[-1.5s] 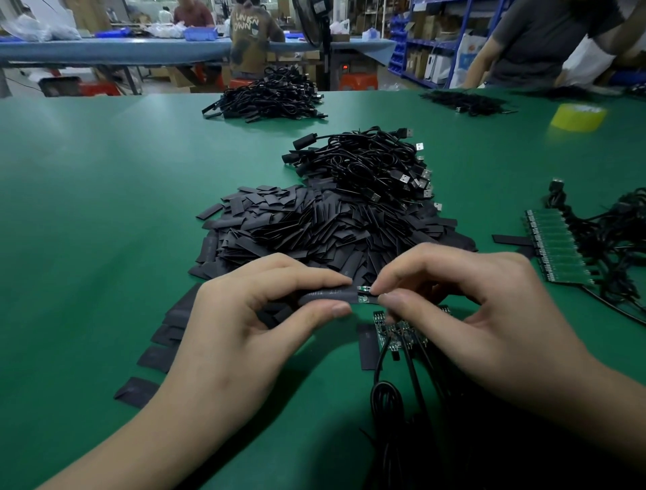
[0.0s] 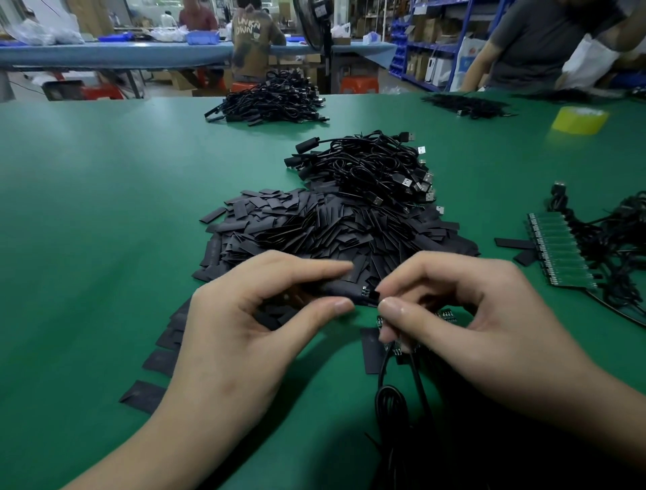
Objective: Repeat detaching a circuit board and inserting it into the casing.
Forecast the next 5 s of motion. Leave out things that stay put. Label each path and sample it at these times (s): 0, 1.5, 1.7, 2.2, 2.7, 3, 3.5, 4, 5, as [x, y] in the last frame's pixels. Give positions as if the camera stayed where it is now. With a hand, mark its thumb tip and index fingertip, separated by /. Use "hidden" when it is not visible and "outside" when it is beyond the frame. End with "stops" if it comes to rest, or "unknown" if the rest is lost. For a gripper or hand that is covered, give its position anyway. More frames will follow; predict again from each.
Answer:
circuit board panel with black cables: [409, 338] [409, 338] [409, 338] [409, 338] [413, 333] [414, 328] [387, 309] [385, 314] [377, 345]
black USB cable with small circuit board: [363, 291] [308, 258] [359, 164] hidden hidden hidden hidden hidden hidden
flat black sleeve casing: [339, 289] [301, 248] [352, 157] hidden hidden hidden hidden hidden hidden
black USB cable with small circuit board: [384, 335] [384, 335] [384, 335] [384, 335] [385, 336] [386, 331] [351, 316] [349, 320] [346, 274]
left hand: [346, 301]/[345, 262] [318, 272]/[293, 216] [329, 283]/[302, 221] [369, 335]/[356, 312] [360, 321]/[360, 314] [364, 325]/[362, 312] [356, 314]/[353, 319] [350, 316]/[358, 324] [328, 260]/[336, 275]
right hand: [376, 304]/[383, 308] [386, 309]/[384, 306] [428, 233]/[423, 231] [358, 106]/[356, 104] [402, 351]/[393, 312] [392, 332]/[402, 305] [362, 314]/[366, 314] [361, 321]/[361, 322] [323, 306]/[325, 335]

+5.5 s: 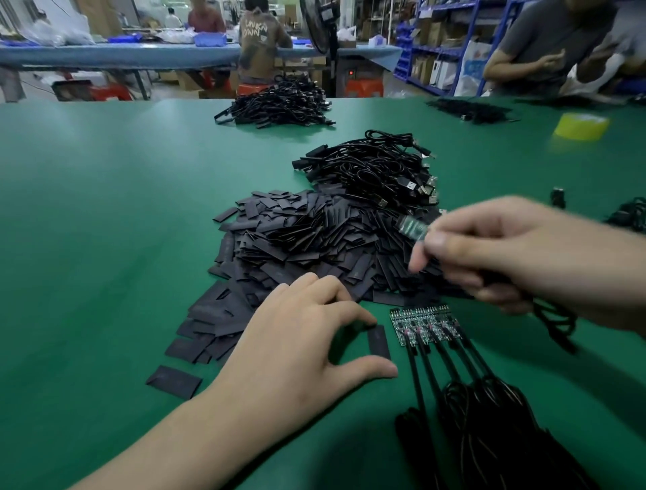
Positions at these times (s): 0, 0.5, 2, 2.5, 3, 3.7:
black USB cable with small circuit board: [415, 229] [387, 261] [379, 297] [375, 306] [368, 307] [367, 292]
flat black sleeve casing: [378, 343] [369, 299] hidden [349, 303] [351, 306] [344, 292]
left hand: [415, 373]/[386, 320] [372, 326]/[372, 271] unknown
right hand: [419, 246]/[416, 272] [370, 286]/[372, 295] [388, 290]/[390, 340] [384, 300]/[384, 346] [374, 298]/[368, 320] [391, 288]/[387, 288]

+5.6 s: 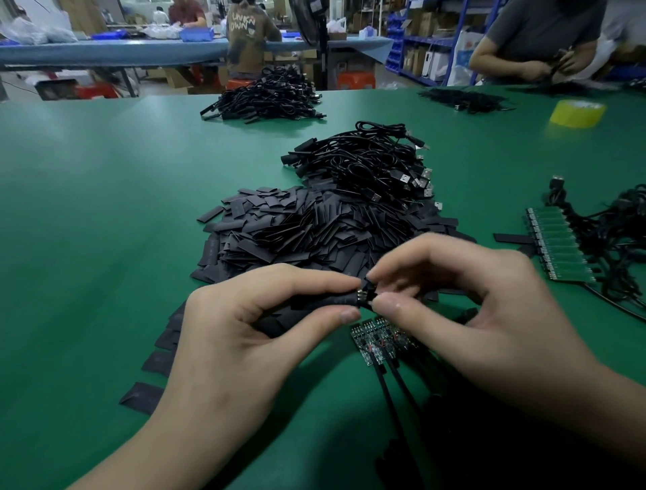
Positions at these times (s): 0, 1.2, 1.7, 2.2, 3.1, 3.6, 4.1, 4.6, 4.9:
circuit board panel with black cables: [384, 340] [384, 340] [384, 340] [384, 340] [384, 340] [384, 340] [390, 324] [370, 311] [371, 314]
black USB cable with small circuit board: [353, 298] [348, 287] [341, 278] [346, 284] [356, 105] hidden hidden hidden hidden
flat black sleeve casing: [328, 300] [345, 282] [338, 274] [344, 280] [353, 102] hidden hidden hidden hidden
black USB cable with small circuit board: [361, 346] [361, 346] [361, 346] [361, 346] [361, 346] [361, 346] [363, 336] [341, 320] [342, 324]
left hand: [349, 306]/[351, 270] [369, 319]/[347, 233] [357, 299]/[341, 228] [352, 334]/[331, 247] [365, 321]/[352, 290] [389, 352]/[368, 314] [385, 352]/[373, 314] [347, 319]/[349, 320] [350, 316]/[354, 323]
right hand: [375, 304]/[371, 295] [372, 307]/[361, 307] [369, 303]/[351, 305] [377, 308]/[359, 318] [403, 149]/[399, 137] [352, 118]/[353, 107] [371, 328]/[370, 326] [351, 310]/[355, 316] [360, 316]/[358, 322]

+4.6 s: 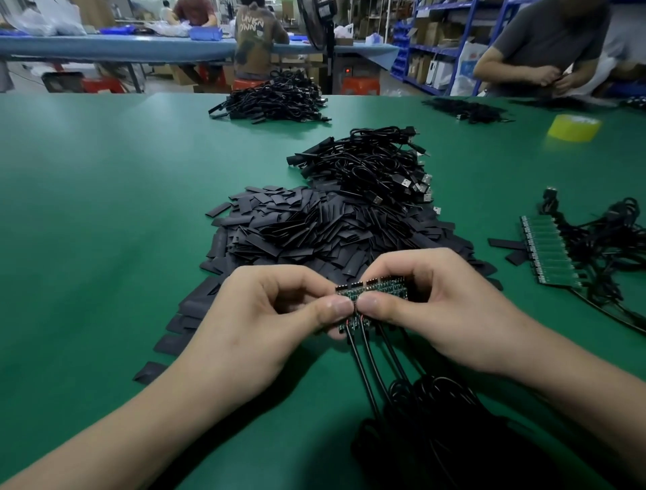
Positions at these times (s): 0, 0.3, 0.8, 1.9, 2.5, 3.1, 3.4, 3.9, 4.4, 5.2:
circuit board panel with black cables: [371, 300] [372, 303] [372, 309] [362, 341] stops
black USB cable with small circuit board: [345, 306] [346, 309] [346, 315] [462, 137] [375, 246] [376, 256] [364, 289] [368, 289] [366, 294] [360, 297]
flat black sleeve casing: hidden hidden hidden hidden [342, 280] [328, 284] [324, 288] [329, 290] [335, 297] [336, 301]
left hand: [350, 307]/[351, 309] [352, 304]/[355, 312] [351, 312]/[357, 317] [335, 304]/[361, 277] [336, 280]/[350, 257] [334, 295]/[336, 272] [331, 297]/[334, 279] [339, 300]/[339, 284] [342, 306]/[344, 282] [350, 312]/[353, 291]
right hand: [352, 301]/[356, 307] [361, 306]/[359, 311] [359, 308]/[352, 313] [463, 176]/[458, 209] [363, 265]/[368, 293] [391, 244]/[391, 290] [377, 283]/[396, 320] [379, 281]/[400, 319] [371, 284]/[397, 329] [368, 294]/[366, 293]

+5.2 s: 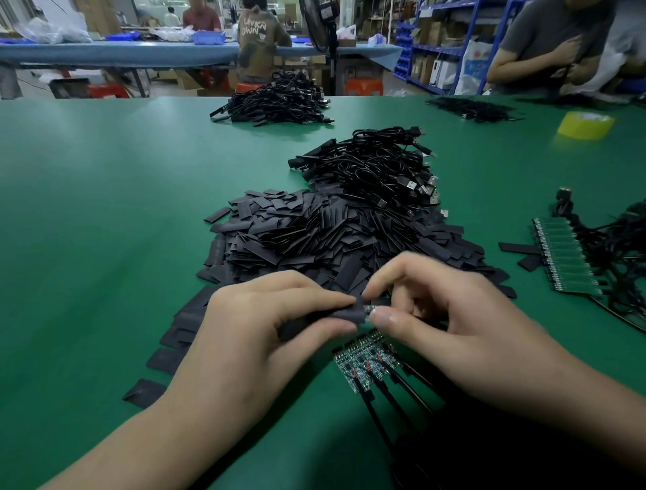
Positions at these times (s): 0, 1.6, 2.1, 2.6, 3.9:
black USB cable with small circuit board: [363, 311] [342, 282] [337, 286] [331, 291] [318, 261]
flat black sleeve casing: [338, 314] [333, 276] [334, 281] [328, 287] [315, 255]
left hand: [353, 327]/[356, 304] [342, 296]/[322, 240] [371, 318]/[343, 239] [319, 335]/[321, 255] [333, 286]/[308, 218]
right hand: [373, 307]/[371, 306] [371, 310]/[374, 317] [372, 316]/[357, 316] [366, 336]/[352, 335] [370, 324]/[357, 307]

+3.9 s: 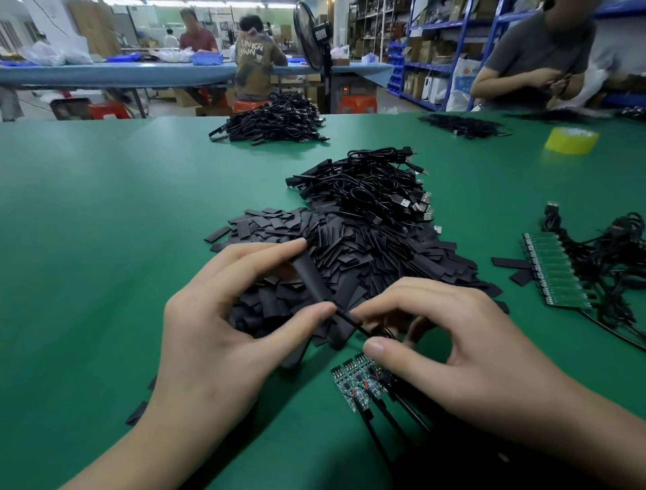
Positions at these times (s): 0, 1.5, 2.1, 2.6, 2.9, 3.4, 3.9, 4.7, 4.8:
circuit board panel with black cables: [363, 380] [350, 325] [357, 321] [374, 317] [353, 358] stops
black USB cable with small circuit board: [345, 389] [334, 337] [336, 328] [314, 299] [328, 302] [396, 250] [374, 287] [382, 270] [380, 273]
flat black sleeve casing: hidden hidden hidden hidden hidden hidden [332, 336] [334, 325] [328, 321]
left hand: [331, 308]/[305, 243] [374, 366]/[346, 320] [356, 353]/[345, 342] [330, 316]/[324, 308] [338, 319]/[327, 299] [347, 351]/[274, 340] [317, 333]/[296, 328] [345, 336]/[336, 313] [335, 329]/[327, 310]
right hand: [367, 344]/[354, 326] [356, 322]/[366, 335] [356, 333]/[345, 330] [356, 325]/[353, 315] [333, 352]/[329, 348] [415, 267]/[420, 299] [365, 321]/[374, 334] [384, 290]/[375, 311] [398, 279]/[390, 311]

